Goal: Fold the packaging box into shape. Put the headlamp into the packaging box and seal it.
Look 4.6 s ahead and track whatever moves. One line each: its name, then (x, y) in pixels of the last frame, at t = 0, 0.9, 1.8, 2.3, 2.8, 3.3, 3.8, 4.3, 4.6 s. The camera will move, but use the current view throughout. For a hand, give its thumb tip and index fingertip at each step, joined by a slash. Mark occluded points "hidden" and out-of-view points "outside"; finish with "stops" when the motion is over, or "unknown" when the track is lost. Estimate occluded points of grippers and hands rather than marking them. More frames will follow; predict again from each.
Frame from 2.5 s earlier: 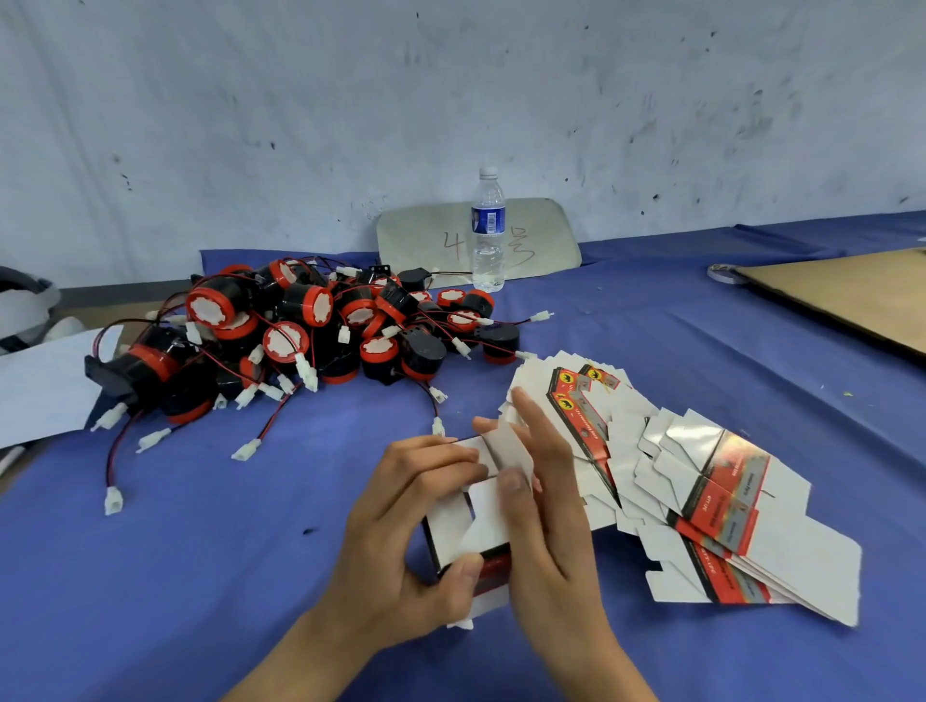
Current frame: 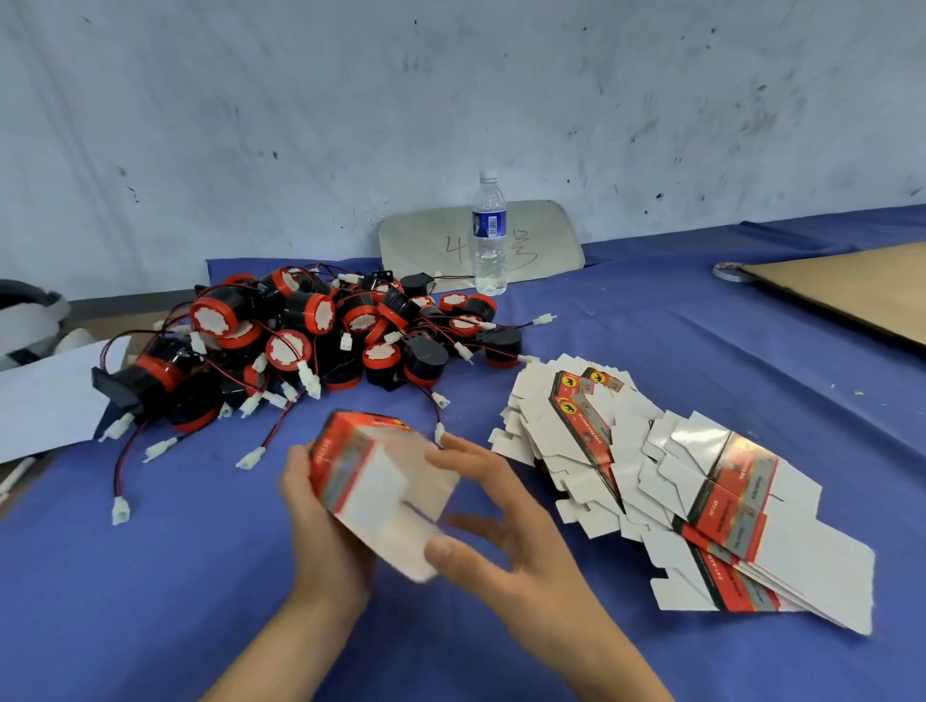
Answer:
red and white packaging box: (373, 485) (514, 482) (440, 533) (418, 588) (418, 588) (404, 544) (409, 546) (457, 516) (453, 518)
red and black wired headlamp: (424, 359) hidden (418, 356) (435, 380) (435, 487) (424, 508) (421, 524) (461, 515) (456, 513)
left hand: (307, 427)/(384, 426) (453, 375)/(444, 363) (432, 375)/(427, 352) (401, 333)/(453, 332) (495, 523)/(425, 441) (401, 464)/(407, 420) (404, 484)/(401, 418) (455, 490)/(453, 508) (447, 496)/(456, 512)
right hand: (424, 543)/(420, 457) (465, 479)/(462, 459) (420, 540)/(401, 535) (572, 419)/(562, 369) (416, 524)/(460, 417) (402, 535)/(414, 507) (425, 496)/(422, 483) (505, 457)/(525, 436) (477, 470)/(477, 476)

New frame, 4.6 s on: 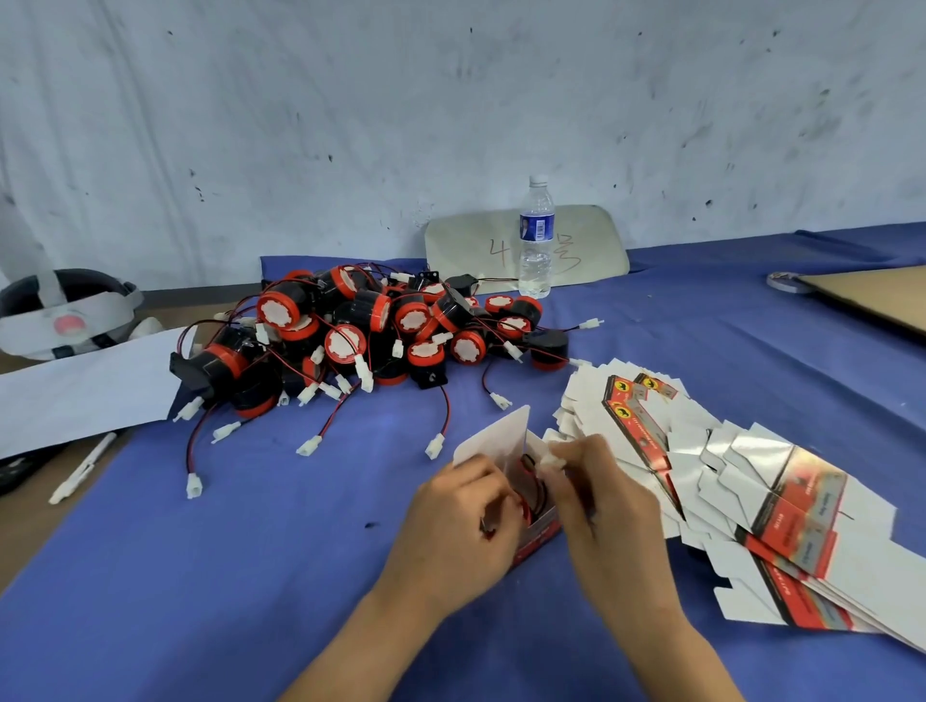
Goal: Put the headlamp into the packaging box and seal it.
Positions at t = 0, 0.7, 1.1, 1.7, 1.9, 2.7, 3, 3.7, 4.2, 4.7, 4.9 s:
red and white packaging box: (524, 510) (523, 520) (522, 514) (523, 518) (525, 517) (524, 538) (522, 545) (529, 547) (542, 546) (544, 553) (541, 555)
red and black wired headlamp: (521, 507) (516, 508) (521, 500) (522, 506) (521, 508) (509, 530) (508, 535) (511, 536) hidden hidden hidden
left hand: (510, 490)/(515, 507) (552, 512)/(538, 411) (534, 479)/(527, 419) (532, 466)/(474, 393) (512, 474)/(435, 391) (508, 496)/(502, 397) (507, 496)/(513, 418) (522, 490)/(509, 489) (545, 513)/(552, 521) (518, 509)/(519, 484) (534, 528)/(534, 480)
right hand: (539, 466)/(542, 472) (544, 478)/(541, 444) (546, 515)/(545, 504) (541, 488)/(527, 444) (545, 497)/(526, 441) (537, 500)/(545, 415) (561, 479)/(530, 446) (543, 496)/(526, 477) (545, 491)/(527, 477) (526, 511)/(510, 491) (521, 518)/(514, 501)

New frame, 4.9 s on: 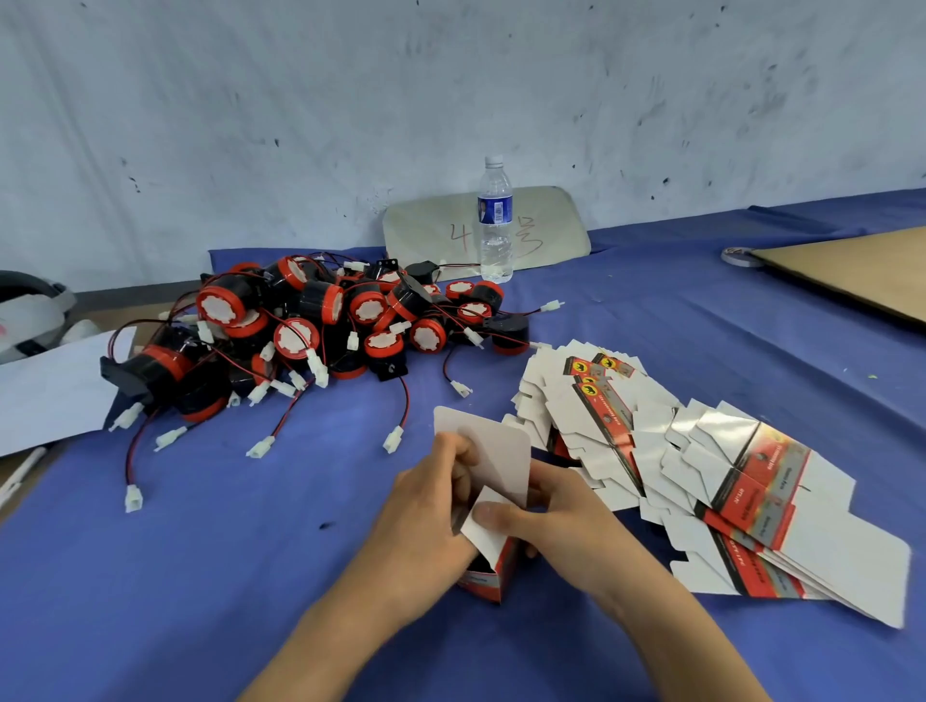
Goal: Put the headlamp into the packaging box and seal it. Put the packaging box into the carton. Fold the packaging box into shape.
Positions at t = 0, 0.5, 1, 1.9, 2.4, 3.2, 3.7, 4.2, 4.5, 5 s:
red and white packaging box: (489, 547) (498, 525) (504, 513) (489, 492) (495, 487) (520, 490) (904, 376) outside hidden hidden
red and white packaging box: (765, 486) (765, 486) (765, 486) (765, 486) (765, 486) (765, 486) (765, 486) (765, 486) (776, 499) (755, 509)
left hand: (490, 517)/(486, 468) (526, 522)/(499, 499) (533, 540)/(522, 505) (463, 471)/(466, 450) (461, 498)/(460, 473) (498, 505)/(488, 451) (429, 460)/(423, 422) (405, 463)/(403, 382) (411, 456)/(408, 388) (418, 462)/(423, 398)
right hand: (476, 508)/(467, 492) (503, 498)/(463, 445) (516, 446)/(495, 435) (502, 489)/(479, 463) (507, 532)/(464, 475) (498, 506)/(522, 458) (861, 358)/outside outside (706, 514)/(752, 423) (731, 550)/(727, 438)

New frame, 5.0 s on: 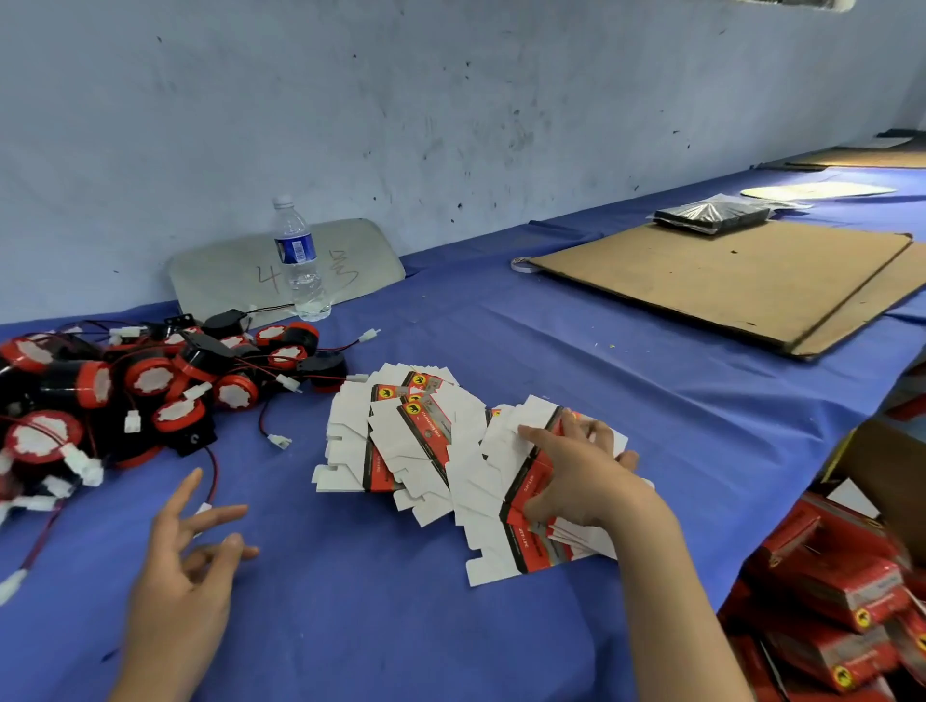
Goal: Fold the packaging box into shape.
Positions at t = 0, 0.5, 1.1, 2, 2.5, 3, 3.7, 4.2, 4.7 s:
red and white packaging box: (535, 478) (522, 491) (280, 509) (276, 551) (281, 549) (282, 551) (275, 561) (288, 596) (321, 536)
left hand: (231, 537)/(214, 469) (234, 534)/(218, 470) (276, 509)/(197, 453) (313, 579)/(184, 491) (291, 553)/(228, 468) (282, 557)/(229, 482) (255, 567)/(180, 519) (243, 563)/(257, 492) (281, 523)/(262, 465)
right hand: (529, 517)/(515, 424) (509, 520)/(497, 425) (297, 511)/(257, 491) (346, 492)/(297, 434) (338, 481)/(302, 445) (308, 508)/(298, 499) (291, 525)/(298, 524) (305, 560)/(260, 507) (340, 542)/(322, 410)

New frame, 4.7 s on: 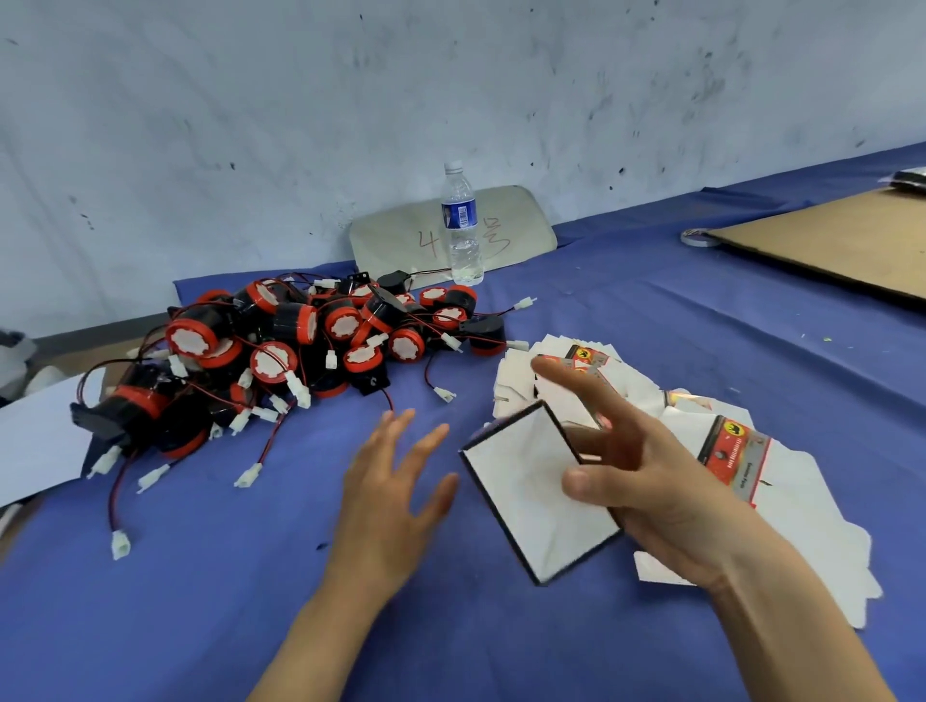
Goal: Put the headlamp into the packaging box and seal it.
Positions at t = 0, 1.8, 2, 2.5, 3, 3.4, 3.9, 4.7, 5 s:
red and white packaging box: (543, 489) (547, 491) (547, 491) (520, 516) (492, 492) (505, 492) (504, 496) (498, 486) (496, 480)
red and black wired headlamp: (366, 366) (497, 499) (477, 481) (512, 475) (496, 505) stops
left hand: (459, 468)/(443, 412) (533, 553)/(464, 435) (508, 524)/(455, 428) (540, 519)/(492, 417) (528, 508)/(510, 460) (503, 495)/(499, 504) (509, 501)/(514, 477) (529, 517)/(485, 412) (515, 500)/(502, 431)
right hand: (558, 499)/(531, 366) (473, 316)/(445, 338) (495, 496)/(497, 440) (513, 472)/(536, 459) (497, 468)/(496, 441) (536, 433)/(555, 416) (500, 445)/(491, 423) (499, 468)/(512, 484) (499, 482)/(488, 446)

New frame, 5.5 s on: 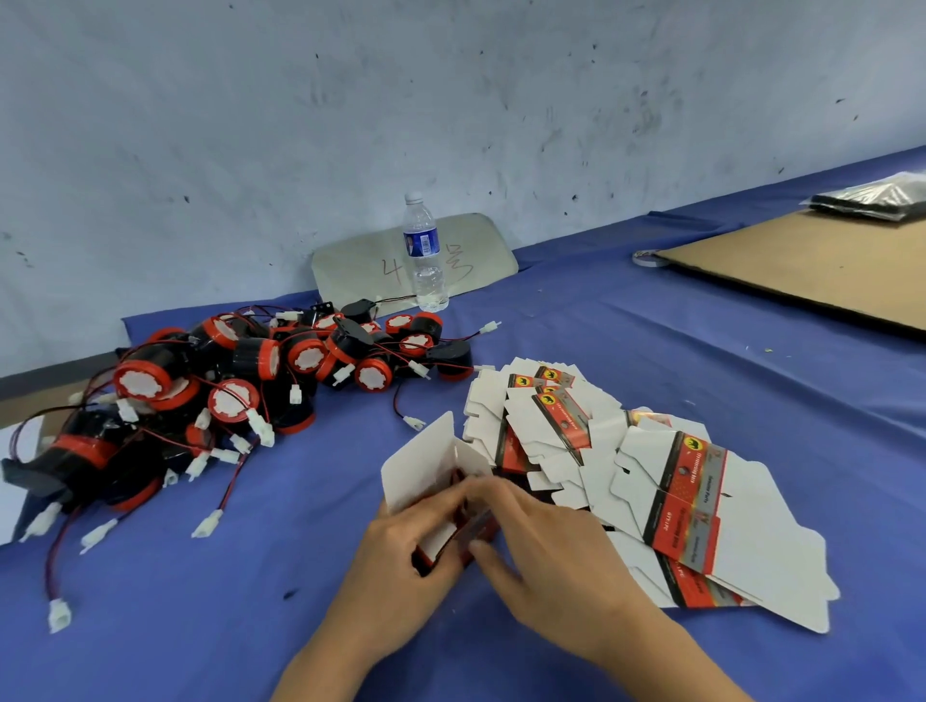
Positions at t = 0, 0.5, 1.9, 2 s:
red and white packaging box: (451, 518) (465, 530) (478, 568) (475, 566)
left hand: (464, 538)/(479, 480) (469, 559)/(505, 524) (461, 537)/(498, 511) (463, 523)/(484, 505)
right hand: (464, 541)/(454, 496) (499, 486)/(488, 450) (458, 511)/(441, 498) (466, 509)/(448, 486)

